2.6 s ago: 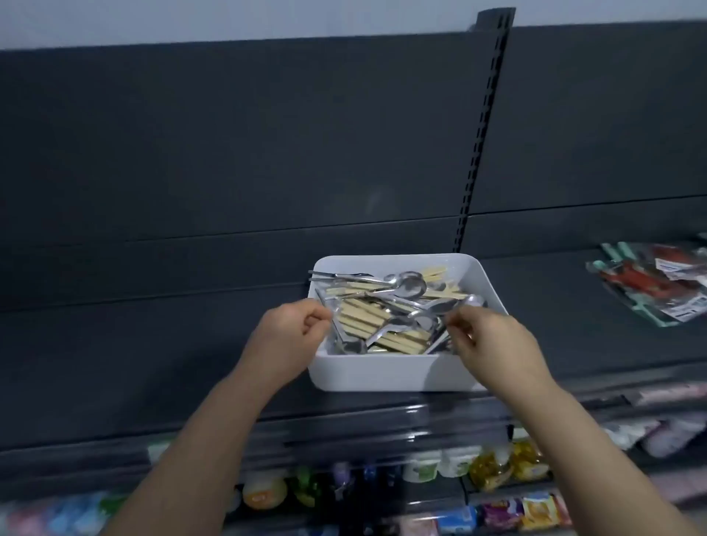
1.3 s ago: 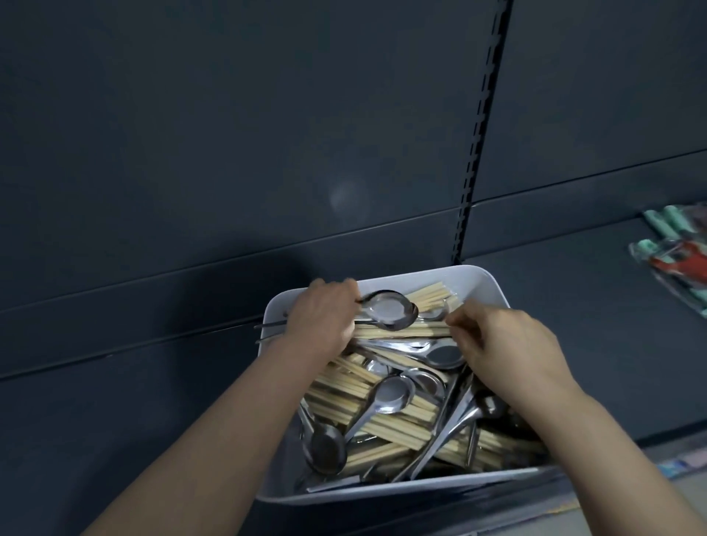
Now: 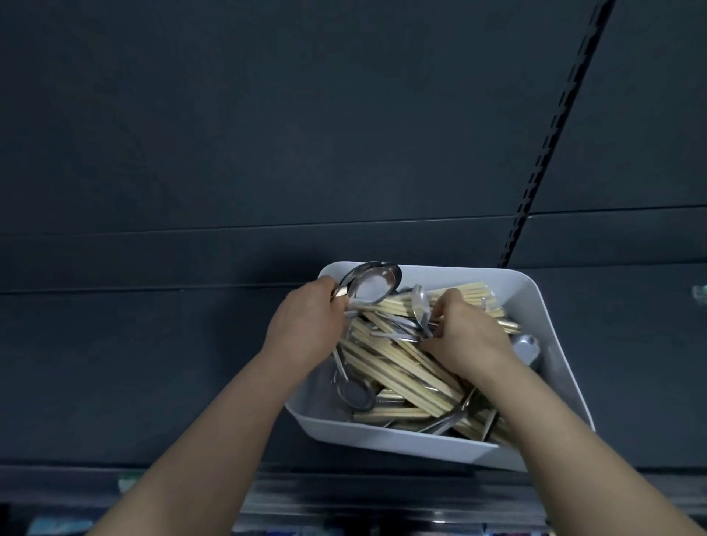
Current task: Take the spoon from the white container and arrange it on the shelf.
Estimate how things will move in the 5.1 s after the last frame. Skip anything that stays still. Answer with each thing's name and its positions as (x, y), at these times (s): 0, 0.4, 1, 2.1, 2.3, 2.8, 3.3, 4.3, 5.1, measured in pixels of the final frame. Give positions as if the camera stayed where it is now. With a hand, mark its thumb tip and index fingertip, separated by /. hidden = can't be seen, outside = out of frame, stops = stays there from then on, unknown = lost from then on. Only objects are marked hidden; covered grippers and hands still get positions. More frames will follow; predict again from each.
bunch of steel spoons: (356, 290) (224, 301) outside outside outside outside stops
steel spoon: (422, 313) (279, 296) outside outside outside stops
bunch of steel spoons: hidden hidden hidden hidden hidden hidden hidden (370, 333) (339, 298)
left hand: (342, 291)/(337, 306) (213, 326)/(230, 324) outside outside outside (74, 358)/(95, 352) (303, 324)/(319, 324) (363, 315)/(369, 327) (344, 290)/(334, 303)
right hand: (425, 337)/(440, 310) (315, 309)/(310, 306) (12, 393)/outside outside outside (135, 373)/(144, 375) (417, 354)/(410, 343) (461, 345)/(462, 351) (441, 307)/(426, 310)

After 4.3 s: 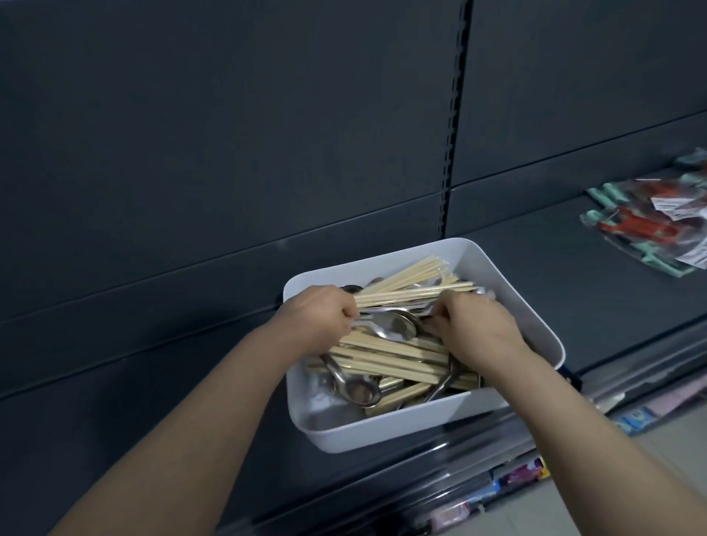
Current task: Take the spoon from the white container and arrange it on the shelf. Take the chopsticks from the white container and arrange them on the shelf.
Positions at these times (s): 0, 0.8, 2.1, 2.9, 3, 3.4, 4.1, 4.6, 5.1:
bunch of steel spoons: (370, 320) (344, 292) outside outside stops
steel spoon: hidden (379, 327) outside outside stops
bundle of wrapped chopsticks: hidden hidden hidden hidden hidden (388, 298) (369, 280) (339, 266) (182, 285)
bundle of wrapped chopsticks: hidden hidden hidden hidden hidden hidden (384, 344) (378, 325) (268, 264)
left hand: (342, 316)/(350, 325) (316, 297)/(310, 313) outside (175, 388)/(190, 377) (228, 355)/(243, 342) (368, 326)/(378, 313) (329, 291)/(330, 286) (316, 296)/(317, 287) (175, 326)/(178, 320)
right hand: (436, 313)/(438, 318) (411, 284)/(399, 291) outside (258, 369)/(254, 354) (333, 347)/(326, 333) (444, 320)/(427, 313) (406, 337)/(397, 330) (397, 329)/(408, 327) (260, 253)/(252, 255)

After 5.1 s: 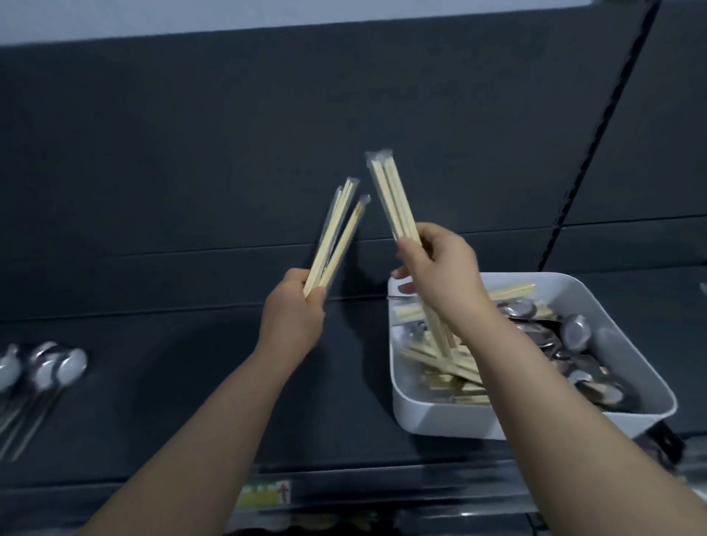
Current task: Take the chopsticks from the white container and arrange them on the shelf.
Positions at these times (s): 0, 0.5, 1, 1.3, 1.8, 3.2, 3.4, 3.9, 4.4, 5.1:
bundle of wrapped chopsticks: (329, 252) (241, 362) (254, 362) stops
bundle of wrapped chopsticks: (413, 249) (303, 379) (282, 367) stops
wrapped chopsticks: hidden hidden hidden hidden (490, 366) (444, 272) (441, 277) (496, 342) (446, 302) (283, 341)
wrapped chopsticks: hidden hidden hidden hidden hidden (463, 366) (474, 345) (555, 271) (513, 279) (323, 331)
left hand: (317, 283)/(318, 279) (238, 373)/(231, 370) (261, 337)/(274, 333) (373, 311)/(387, 308) (465, 342)/(475, 346) (424, 285)/(422, 282) (421, 291)/(421, 289) (472, 347)/(478, 342) (417, 299)/(429, 296) (261, 363)/(258, 364)
right hand: (407, 238)/(398, 240) (296, 356)/(297, 360) (314, 338)/(311, 338) (444, 335)/(432, 323) (572, 366)/(539, 358) (479, 381)/(481, 366) (491, 351)/(493, 352) (570, 293)/(566, 294) (528, 291)/(521, 294) (333, 346)/(328, 332)

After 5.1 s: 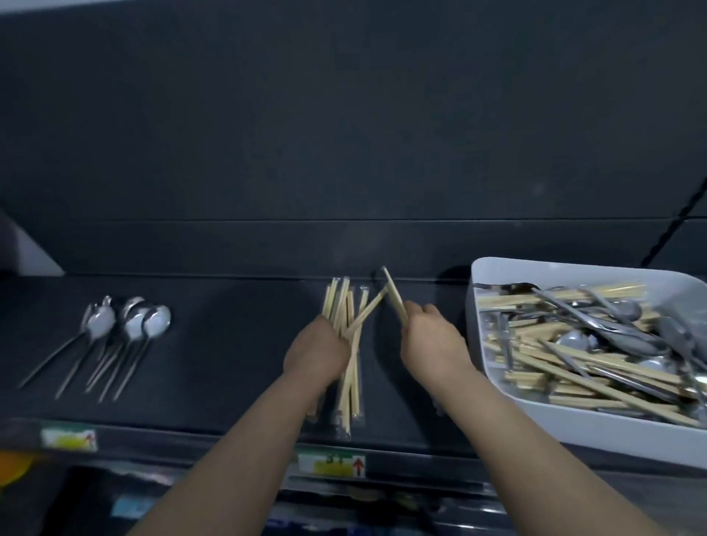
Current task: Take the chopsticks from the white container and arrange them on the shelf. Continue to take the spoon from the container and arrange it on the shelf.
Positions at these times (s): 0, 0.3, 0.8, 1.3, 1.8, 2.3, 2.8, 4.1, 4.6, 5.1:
wrapped chopsticks: (359, 318) (349, 351) hidden hidden hidden hidden hidden hidden hidden hidden
wrapped chopsticks: (402, 312) (373, 347) (369, 340) (365, 332) stops
bunch of steel spoons: hidden hidden hidden hidden (628, 325) (613, 312) (598, 335) (589, 298) (546, 282) (563, 281)
steel spoon: hidden hidden hidden hidden hidden hidden hidden hidden (609, 300) (702, 326)
left hand: (338, 337)/(333, 339) (341, 339)/(333, 337) (436, 293)/(445, 290) (582, 317)/(591, 320) (596, 288)/(602, 284) (599, 303)/(582, 296) (576, 316)/(581, 310) (545, 302)/(542, 313) (523, 290)/(511, 303) (537, 296)/(526, 307)
right hand: (413, 329)/(406, 313) (374, 346)/(373, 344) (500, 322)/(488, 317) (685, 365)/(654, 352) outside/(679, 337) (669, 345)/(653, 318) (660, 354)/(636, 328) (625, 308)/(627, 302) (576, 311)/(569, 299) (632, 339)/(618, 328)

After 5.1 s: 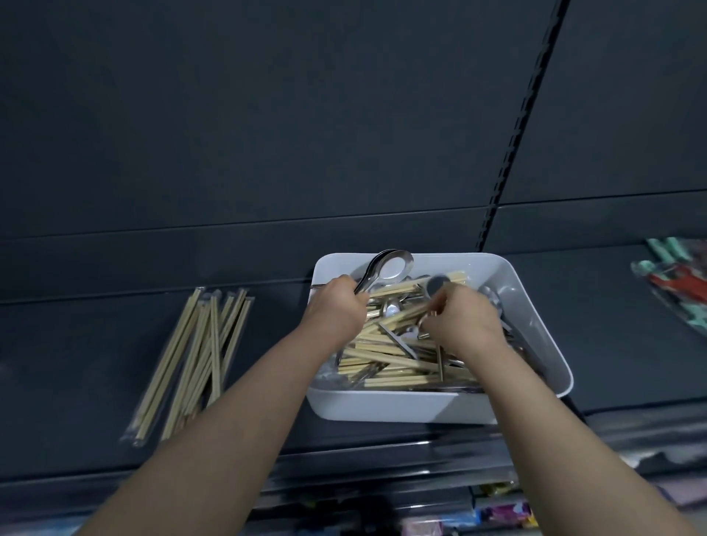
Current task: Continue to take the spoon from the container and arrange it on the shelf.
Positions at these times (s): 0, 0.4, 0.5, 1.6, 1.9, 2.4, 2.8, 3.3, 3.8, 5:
bunch of steel spoons: (376, 272) (306, 254) (262, 261) outside outside stops
steel spoon: (436, 304) (335, 257) (284, 260) (8, 367) stops
bunch of steel spoons: hidden hidden hidden hidden hidden hidden hidden (441, 315) (393, 291) (324, 257)
left hand: (361, 288)/(353, 299) (293, 285)/(297, 297) (241, 291)/(248, 300) outside (37, 342)/(44, 330) (290, 281)/(303, 277) (414, 318)/(420, 312) (428, 322)/(418, 332) (374, 304)/(381, 313) (298, 286)/(301, 296)
right hand: (437, 319)/(426, 310) (345, 285)/(331, 270) (288, 286)/(274, 274) outside (66, 339)/(76, 337) (354, 294)/(348, 292) (498, 316)/(484, 302) (485, 327)/(479, 318) (461, 325)/(454, 318) (384, 299)/(380, 302)

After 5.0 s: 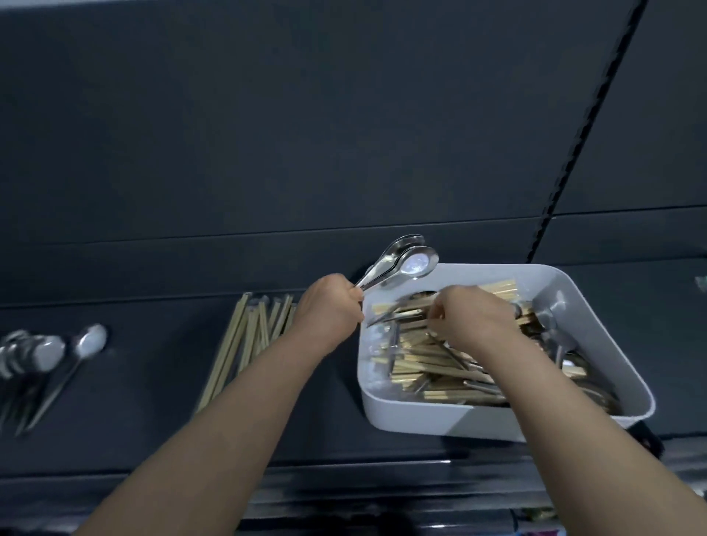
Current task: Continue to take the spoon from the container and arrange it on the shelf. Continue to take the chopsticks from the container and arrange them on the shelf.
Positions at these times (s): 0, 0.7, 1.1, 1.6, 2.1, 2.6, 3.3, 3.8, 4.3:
bunch of steel spoons: (389, 266) (352, 262) (150, 289) outside outside (3, 376) hidden hidden hidden
steel spoon: (407, 304) (421, 268) (236, 301) (98, 366) (101, 357) (101, 357) hidden hidden hidden
bundle of wrapped chopsticks: hidden hidden hidden hidden hidden hidden (489, 363) (483, 345) (438, 271)
left hand: (353, 295)/(356, 305) (335, 289)/(340, 303) (173, 317)/(178, 332) (5, 393)/(16, 416) (40, 366)/(16, 371) (231, 318)/(235, 321) (470, 367)/(473, 350) (467, 358)/(452, 348) (432, 279)/(436, 280)
right hand: (438, 309)/(433, 312) (407, 269)/(420, 269) (239, 298)/(232, 294) (100, 378)/(102, 384) (97, 364)/(111, 368) (275, 334)/(277, 336) (559, 343)/(536, 330) (557, 333)/(531, 317) (472, 364)/(469, 357)

